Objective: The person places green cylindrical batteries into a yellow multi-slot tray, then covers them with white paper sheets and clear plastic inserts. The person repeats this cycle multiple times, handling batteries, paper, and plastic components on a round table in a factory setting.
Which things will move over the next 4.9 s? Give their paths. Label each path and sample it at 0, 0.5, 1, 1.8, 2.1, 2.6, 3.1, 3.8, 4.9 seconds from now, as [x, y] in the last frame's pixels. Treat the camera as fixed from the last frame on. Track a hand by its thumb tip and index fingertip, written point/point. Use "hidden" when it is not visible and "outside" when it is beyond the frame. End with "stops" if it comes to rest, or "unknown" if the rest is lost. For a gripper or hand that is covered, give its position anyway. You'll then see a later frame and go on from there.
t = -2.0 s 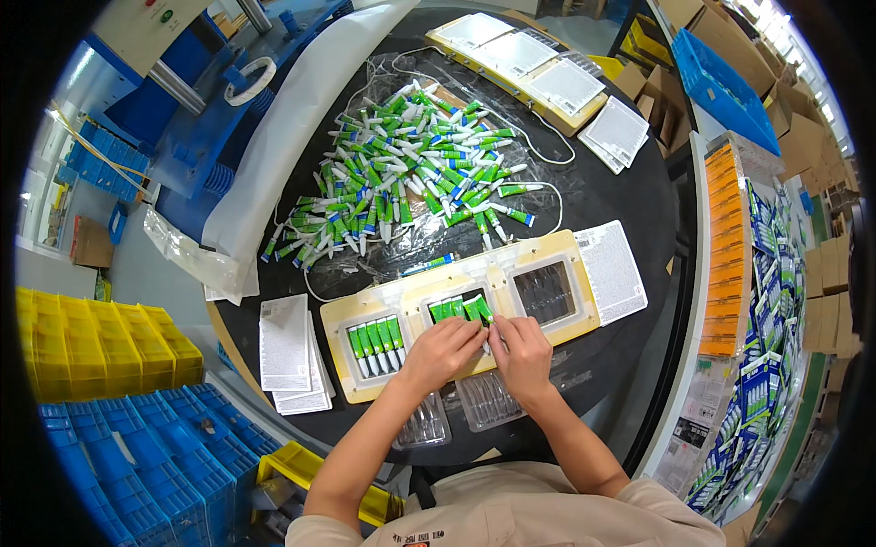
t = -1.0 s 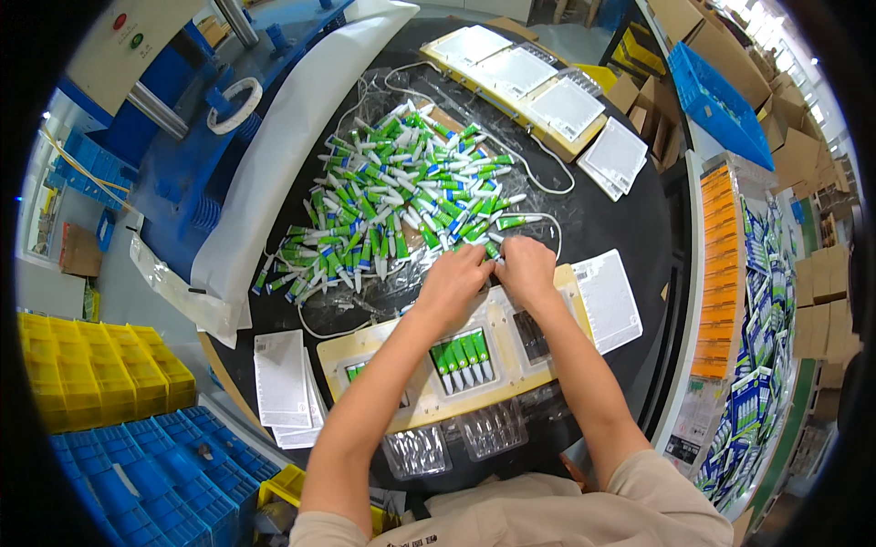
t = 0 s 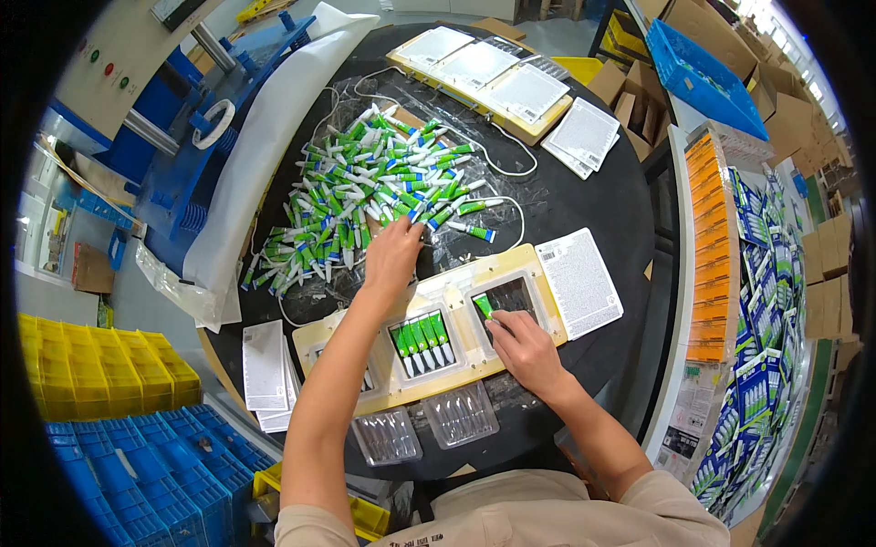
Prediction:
green and white tube: hidden [415, 212] [469, 306] [491, 311] [494, 307] [492, 306] [495, 313] stops
green and white tube: [472, 230] [472, 230] [538, 273] [503, 305] stops
green and white tube: [478, 206] [478, 206] [478, 206] [478, 206] [478, 206] [478, 206] [474, 207] [495, 303] [515, 303]
left hand: [419, 247]/[414, 239] [416, 232]/[412, 232] [472, 343]/[486, 334] [493, 355]/[502, 338] [493, 354]/[506, 339] [499, 359]/[500, 328] [466, 331]/[464, 302] [486, 366]/[486, 318] [519, 323]/[517, 312]
right hand: [498, 341]/[494, 323] [493, 267]/[497, 259] [533, 281]/[533, 267] [506, 317]/[510, 307] [508, 321]/[510, 314] [511, 317]/[510, 307] [492, 210]/[491, 204] [505, 316]/[502, 307] [547, 336]/[541, 314]

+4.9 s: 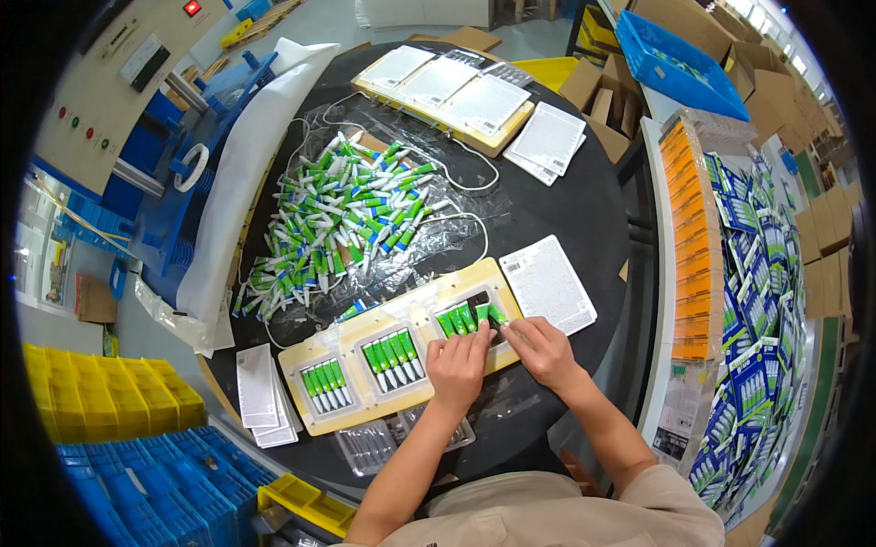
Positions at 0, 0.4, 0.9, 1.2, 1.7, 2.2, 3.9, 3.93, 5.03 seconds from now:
white printed card: [549, 286] [549, 286] [543, 288] [546, 287] [555, 285] [507, 312] [479, 330] stops
white printed card: [256, 386] [256, 386] [256, 386] [256, 386] [256, 386] [260, 383] [321, 414] [320, 415] [316, 404]
white printed card: hidden hidden hidden hidden [551, 373] [551, 373] [376, 388] [375, 388] [382, 386]
left hand: [488, 335]/[484, 325] [496, 349]/[486, 327] [500, 347]/[486, 312] [490, 362]/[478, 325] [354, 450]/[332, 434] [300, 419]/[279, 388] [380, 426]/[387, 406] [381, 427]/[387, 407] [381, 422]/[357, 384]
right hand: [517, 346]/[508, 325] [500, 342]/[495, 324] [563, 323]/[547, 293] [560, 328]/[548, 303] [593, 313]/[587, 295] [547, 345]/[538, 332] [436, 402]/[418, 382] [437, 401]/[420, 381] [395, 381]/[385, 341]

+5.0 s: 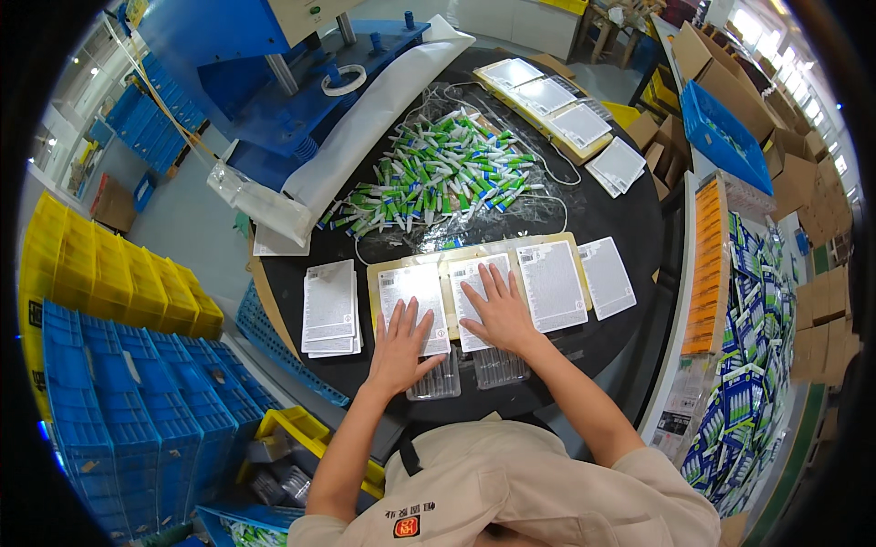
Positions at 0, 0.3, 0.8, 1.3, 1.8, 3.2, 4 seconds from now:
sealed blister packs of tubes: hidden hidden hidden hidden hidden [484, 293] [621, 271]
clear plastic blister insert: hidden hidden hidden hidden hidden [444, 378] [416, 373]
left hand: [440, 355]/[429, 313] [440, 358]/[430, 310] [400, 347]/[389, 326] [357, 353]/[354, 341] [347, 401]/[359, 402] [266, 315]/[283, 307] [405, 403]/[401, 396]
right hand: [462, 320]/[464, 283] [458, 306]/[462, 272] [528, 282]/[535, 252] [631, 250]/[640, 246] [626, 309]/[616, 311] [492, 342]/[485, 316] [650, 316]/[644, 312]

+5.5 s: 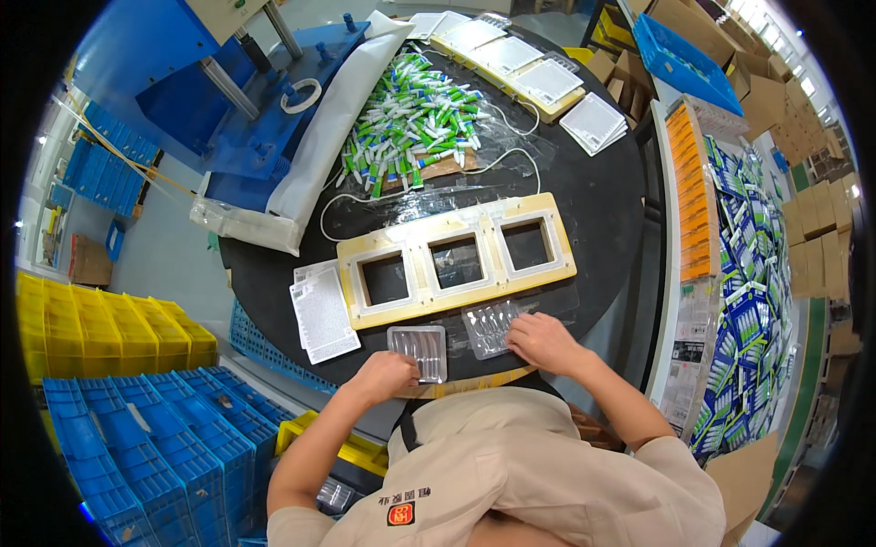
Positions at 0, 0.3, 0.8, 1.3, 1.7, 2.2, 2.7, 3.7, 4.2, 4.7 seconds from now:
clear plastic blister insert: [493, 328] [457, 263] stops
clear plastic blister insert: [418, 353] [417, 355] [417, 352] [375, 293] [383, 279] stops
clear plastic blister insert: hidden [493, 333] [494, 333] [490, 331] [483, 331] [526, 244] [521, 238] stops
left hand: [413, 383]/[408, 381] [409, 384]/[410, 380] [408, 378]/[406, 379] [374, 337]/[372, 334] [389, 310]/[388, 300] [499, 369]/[499, 346] [405, 247]/[400, 238] [374, 308]/[376, 283] [373, 307]/[374, 286] [379, 191]/[371, 189]
right hand: [510, 346]/[514, 342] [480, 287]/[479, 283] [511, 370]/[509, 353] [509, 354]/[507, 349] [496, 354]/[497, 348] [535, 275]/[534, 266] [467, 189]/[468, 186] [401, 297]/[390, 285] [389, 299]/[385, 283] [422, 187]/[437, 187]

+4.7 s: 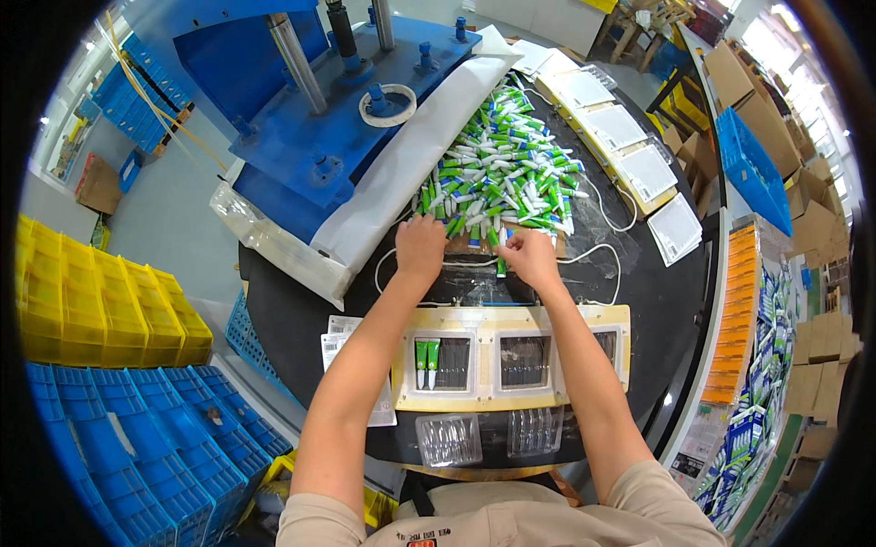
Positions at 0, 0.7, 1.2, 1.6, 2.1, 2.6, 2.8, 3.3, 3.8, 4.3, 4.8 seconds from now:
green and white tube: [501, 263] [466, 365] [453, 357] stops
green and white tube: hidden [470, 264] [470, 264] [456, 259] [466, 279] [464, 353] [462, 359] stops
left hand: [444, 241]/[436, 236] [429, 384]/[433, 374] [450, 390]/[451, 376] [444, 390]/[444, 373] [436, 378]/[434, 362] [432, 372]/[425, 358] [436, 373]/[429, 361] [433, 372]/[425, 368] [438, 376]/[427, 361] [455, 387]/[444, 355] [474, 215]/[462, 212]
right hand: [494, 252]/[509, 255] [480, 391]/[468, 379] [475, 361]/[467, 348] [473, 270]/[470, 259] [472, 286]/[471, 275] [477, 380]/[468, 367] [474, 376]/[463, 360] [456, 376]/[443, 355] [464, 371]/[456, 351] [512, 336]/[511, 323] [518, 266]/[529, 264]

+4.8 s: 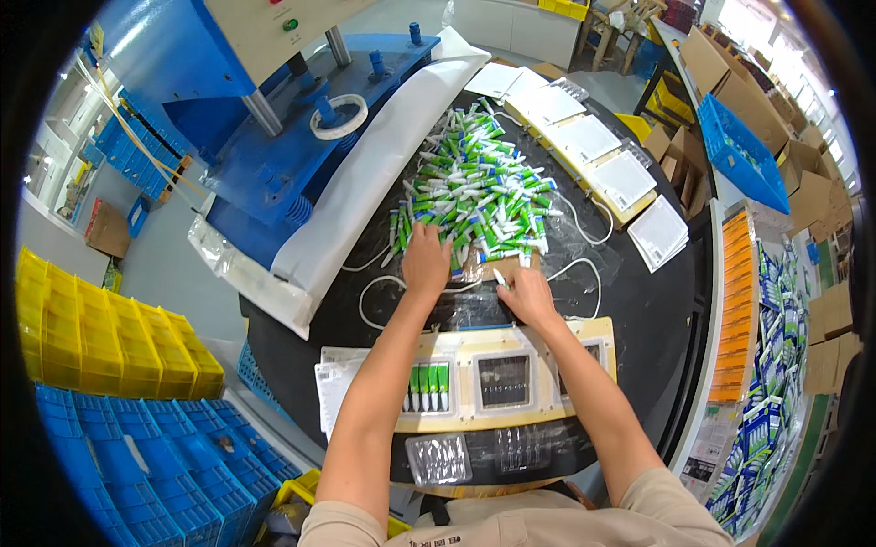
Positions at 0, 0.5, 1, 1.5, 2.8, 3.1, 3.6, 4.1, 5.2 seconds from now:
green and white tube: hidden [481, 344] [484, 374] stops
green and white tube: [501, 279] [522, 384] [493, 378] stops
green and white tube: hidden hidden hidden [489, 255] [516, 373] stops
green and white tube: hidden hidden hidden hidden [532, 255] [532, 255] [541, 248] [544, 264] [519, 381]
left hand: [451, 244]/[440, 243] [470, 353]/[466, 331] [489, 398]/[481, 375] [450, 265]/[437, 260] [503, 389]/[503, 378] [506, 405]/[505, 387] [506, 413]/[507, 393] [500, 424]/[500, 407] [480, 306]/[491, 286]
right hand: [500, 288]/[511, 286] [529, 395]/[520, 382] [504, 394]/[495, 378] [504, 261]/[505, 254] [520, 405]/[513, 391] [526, 398]/[519, 383] [541, 264]/[550, 259] [549, 280]/[552, 276] [526, 266]/[534, 263]

